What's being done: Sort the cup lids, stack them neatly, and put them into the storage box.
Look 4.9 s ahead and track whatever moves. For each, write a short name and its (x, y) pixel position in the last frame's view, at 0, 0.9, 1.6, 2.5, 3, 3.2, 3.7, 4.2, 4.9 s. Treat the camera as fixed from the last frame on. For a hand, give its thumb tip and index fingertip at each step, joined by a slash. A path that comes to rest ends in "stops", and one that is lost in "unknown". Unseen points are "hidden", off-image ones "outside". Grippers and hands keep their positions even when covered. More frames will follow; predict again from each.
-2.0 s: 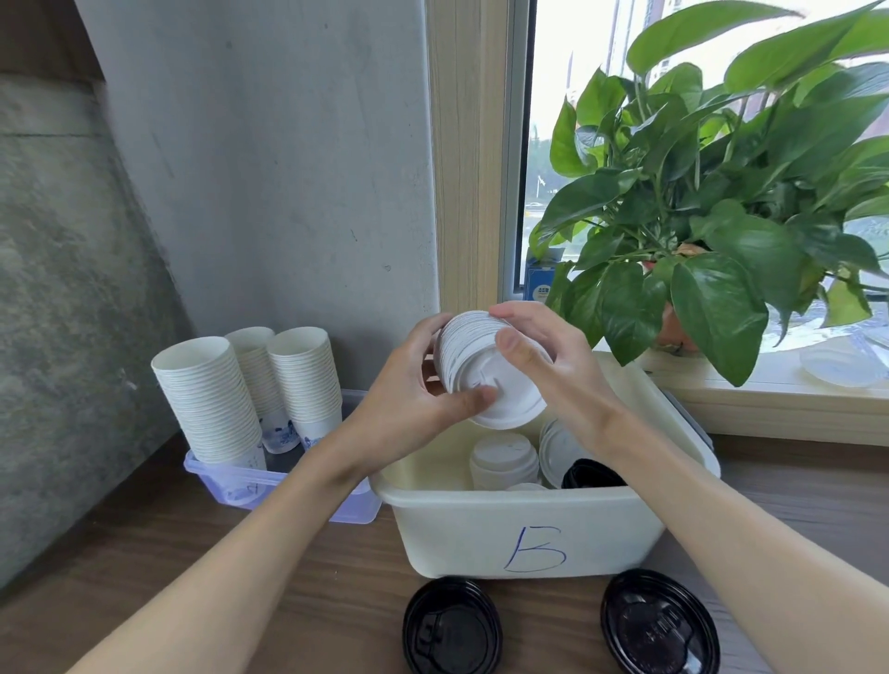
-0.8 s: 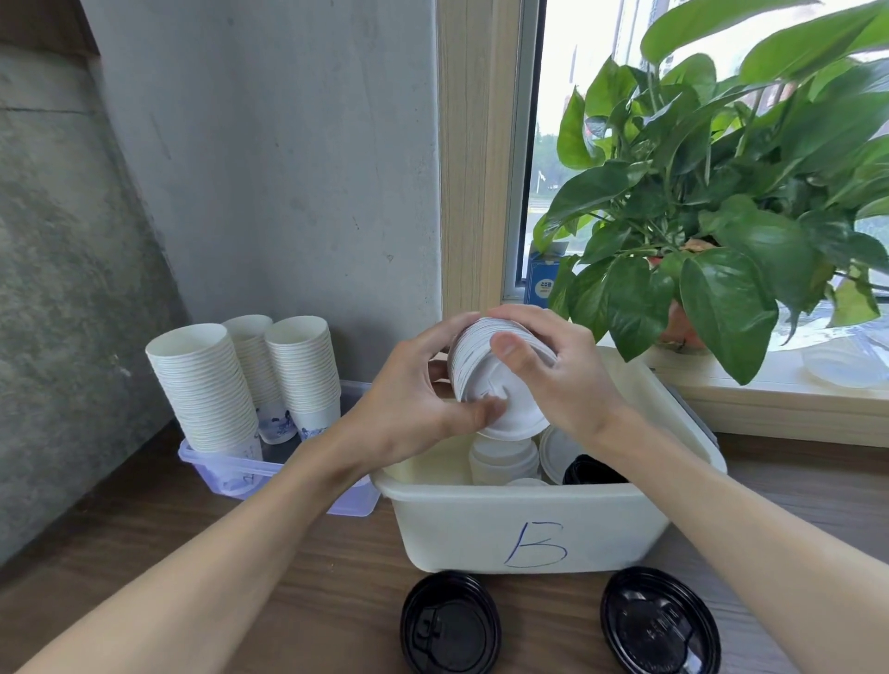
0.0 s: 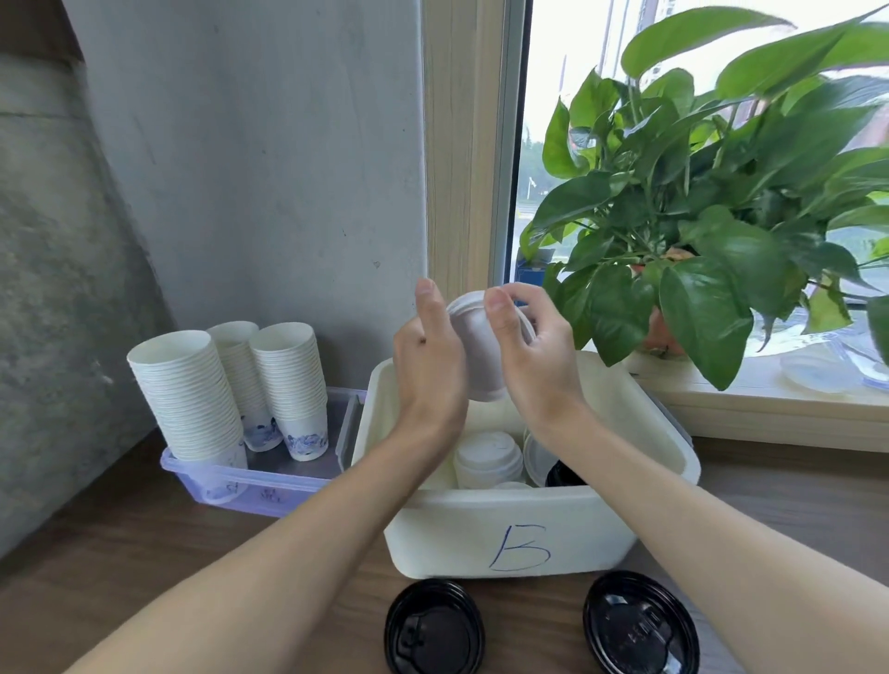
tall stack of white cup lids: (483, 345) (499, 349) (482, 362) (456, 380) (425, 417) (426, 446) stops
left hand: (419, 277)/(466, 335) (474, 292)/(493, 327) (488, 382)/(467, 316) (456, 388)/(463, 338) (412, 438)/(427, 371) (409, 443)/(422, 375) (412, 430)/(418, 381) (411, 428)/(422, 379) (412, 429)/(425, 387)
right hand: (491, 291)/(485, 294) (508, 293)/(499, 300) (472, 324)/(473, 299) (447, 360)/(442, 333) (422, 390)/(440, 399) (412, 416)/(437, 421) (418, 426)/(446, 425) (431, 444)/(453, 436) (470, 471)/(491, 434)

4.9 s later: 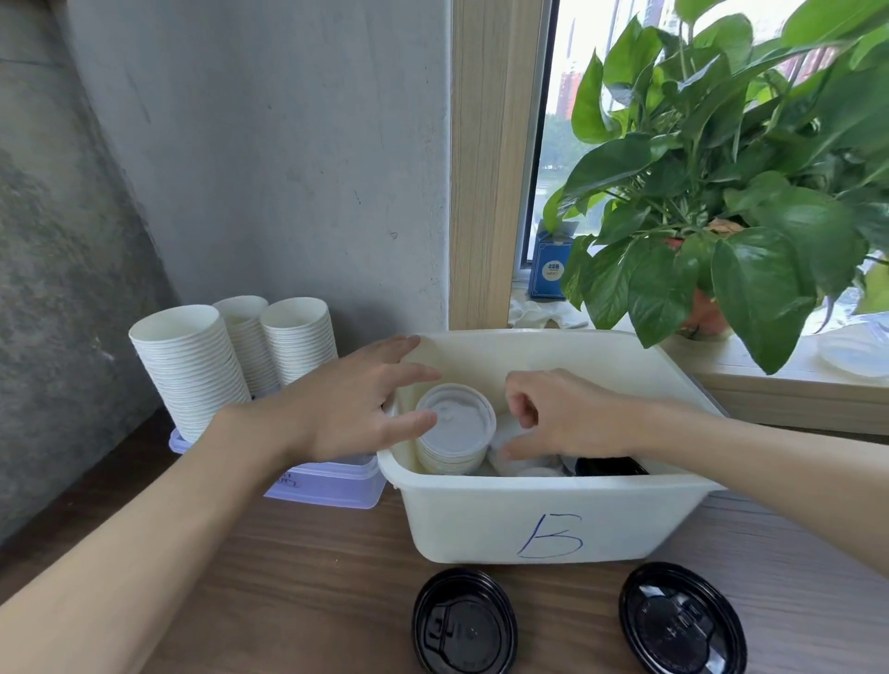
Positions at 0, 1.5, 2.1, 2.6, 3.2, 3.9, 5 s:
stack of white cup lids: (521, 445) (555, 360) (525, 349) (519, 348) (473, 316) (479, 320) (527, 343)
white cup lid: (590, 445) (590, 445) (590, 445) (597, 436) (608, 315) (545, 315) hidden
left hand: (437, 413)/(449, 367) (542, 404)/(553, 341) (530, 376)/(540, 302) (528, 375)/(529, 301) (462, 302)/(471, 266) (526, 352)/(488, 281) (504, 354)/(508, 291)
right hand: (498, 456)/(520, 418) (535, 378)/(546, 301) (569, 397)/(566, 357) (592, 415)/(579, 395) (569, 305)/(568, 286) (523, 293)/(501, 286) (528, 278)/(515, 312)

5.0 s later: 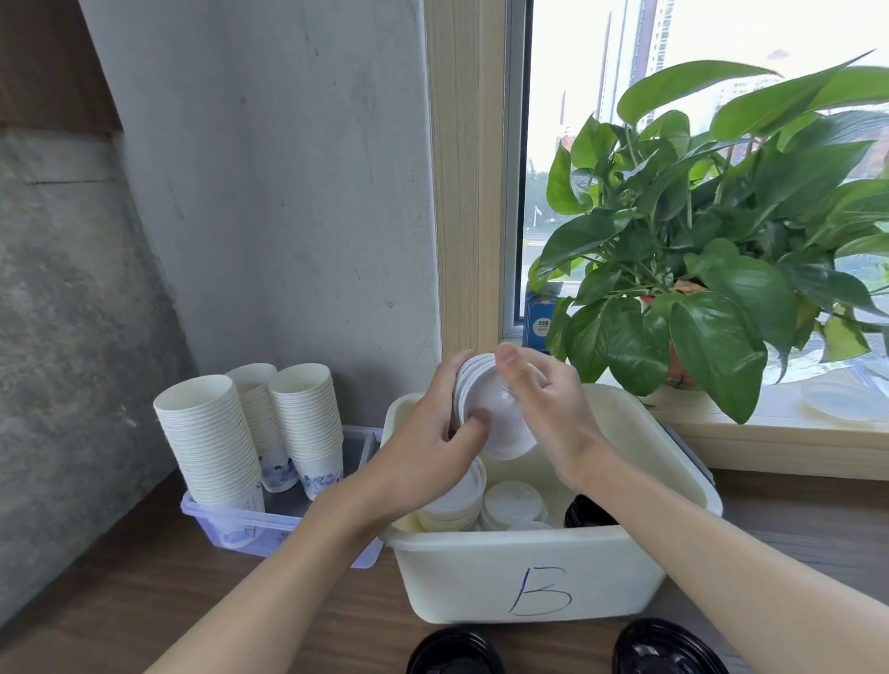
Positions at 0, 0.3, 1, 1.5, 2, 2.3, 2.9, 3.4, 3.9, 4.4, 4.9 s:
left hand: (483, 413)/(487, 355) (487, 407)/(495, 361) (499, 418)/(492, 388) (497, 420)/(495, 394) (488, 404)/(486, 365) (489, 410)/(488, 374) (501, 418)/(488, 372) (495, 407)/(482, 374) (493, 414)/(492, 393) (503, 416)/(476, 373) (501, 424)/(492, 390)
right hand: (499, 346)/(489, 376) (499, 351)/(492, 362) (473, 390)/(483, 362) (481, 380)/(492, 382) (481, 381)/(488, 341) (481, 379)/(494, 359) (483, 353)/(502, 358) (483, 369)/(491, 356) (473, 372)/(494, 372) (488, 364)/(487, 365) (499, 365)/(493, 377)

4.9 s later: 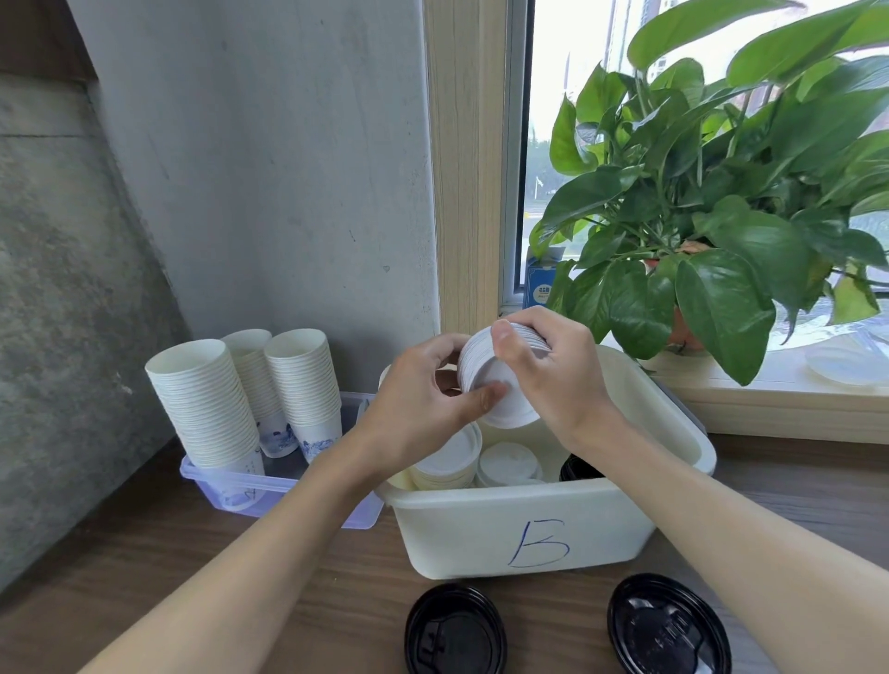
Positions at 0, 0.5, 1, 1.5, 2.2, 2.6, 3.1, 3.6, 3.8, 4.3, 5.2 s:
stack of white cup lids: (501, 374) (502, 367) (498, 372) (497, 372) (488, 362) (492, 370) (492, 375) (449, 382) (448, 387) (447, 387) (443, 353)
short stack of white cup lids: (508, 466) (508, 466) (508, 466) (508, 466) (508, 466) (508, 466) (508, 466) (508, 466) (508, 466) (502, 461) (506, 325)
left hand: (500, 386)/(491, 352) (505, 381)/(489, 341) (490, 372)/(484, 337) (498, 382)/(500, 339) (486, 363)/(478, 332) (491, 369)/(491, 329) (491, 372)/(491, 339) (451, 377)/(434, 356) (444, 380)/(426, 356) (443, 381)/(426, 360) (436, 347)/(434, 313)
right hand: (499, 323)/(492, 338) (511, 312)/(502, 333) (496, 328)/(484, 322) (489, 321)/(493, 336) (469, 343)/(481, 316) (480, 330)/(480, 328) (481, 329)/(488, 338) (499, 406)/(508, 405) (488, 451)/(501, 416) (502, 470)/(498, 419) (498, 349)/(508, 317)

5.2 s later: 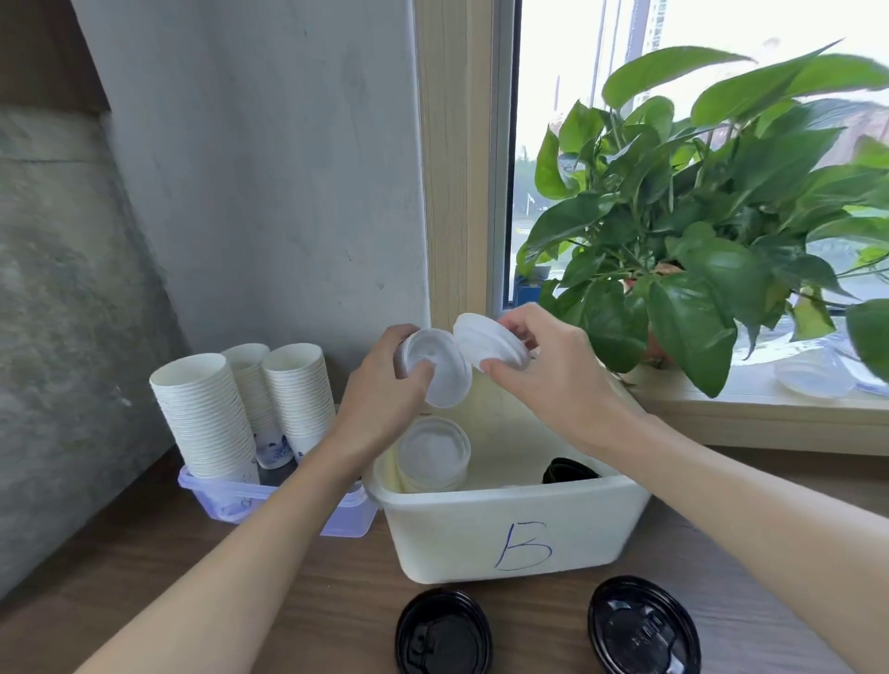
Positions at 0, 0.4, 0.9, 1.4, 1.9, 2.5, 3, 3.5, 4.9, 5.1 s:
stack of white cup lids: (433, 367) (424, 369) (436, 358) (455, 382) (460, 391) (457, 391) (464, 390) (463, 399) (459, 384) (461, 388)
short stack of white cup lids: (490, 342) (449, 350) hidden hidden hidden hidden hidden hidden hidden hidden
left hand: (427, 361)/(425, 329) (406, 317)/(426, 332) (423, 366)/(424, 334) (451, 391)/(453, 336) (467, 391)/(457, 352) (460, 386)/(449, 337) (471, 395)/(456, 359) (468, 406)/(461, 365) (466, 395)/(458, 359) (468, 396)/(451, 334)
right hand: (484, 364)/(493, 334) (439, 377)/(444, 355) (472, 328)/(460, 312) (447, 356)/(445, 335) (437, 347)/(445, 344) (445, 363)/(458, 341) (447, 349)/(449, 345) (447, 351)/(462, 360) (447, 337)/(452, 348) (438, 361)/(445, 345)

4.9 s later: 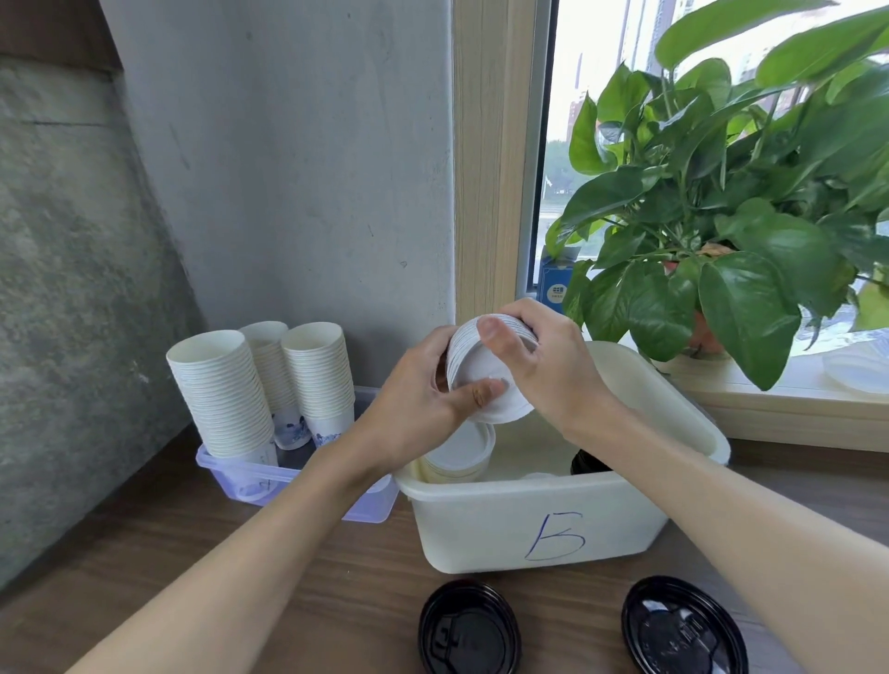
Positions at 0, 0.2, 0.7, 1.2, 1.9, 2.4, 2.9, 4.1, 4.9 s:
stack of white cup lids: (490, 368) (493, 372) (496, 376) (501, 373) (468, 391) (472, 397) (471, 363) (481, 340) (491, 360)
small stack of white cup lids: (539, 477) (539, 477) (539, 477) (539, 477) (539, 477) (532, 476) (538, 365) (505, 316) hidden
left hand: (498, 380)/(489, 342) (500, 381)/(481, 315) (501, 387)/(491, 347) (506, 390)/(494, 335) (470, 400)/(446, 363) (474, 404)/(453, 365) (465, 371)/(465, 330) (484, 329)/(466, 311) (494, 373)/(478, 313)
right hand: (482, 318)/(484, 330) (472, 343)/(478, 326) (474, 339)/(480, 338) (491, 329)/(496, 338) (517, 451)/(519, 443) (528, 476)/(527, 443) (533, 380)/(544, 358) (520, 305)/(506, 280) (489, 306)/(488, 321)

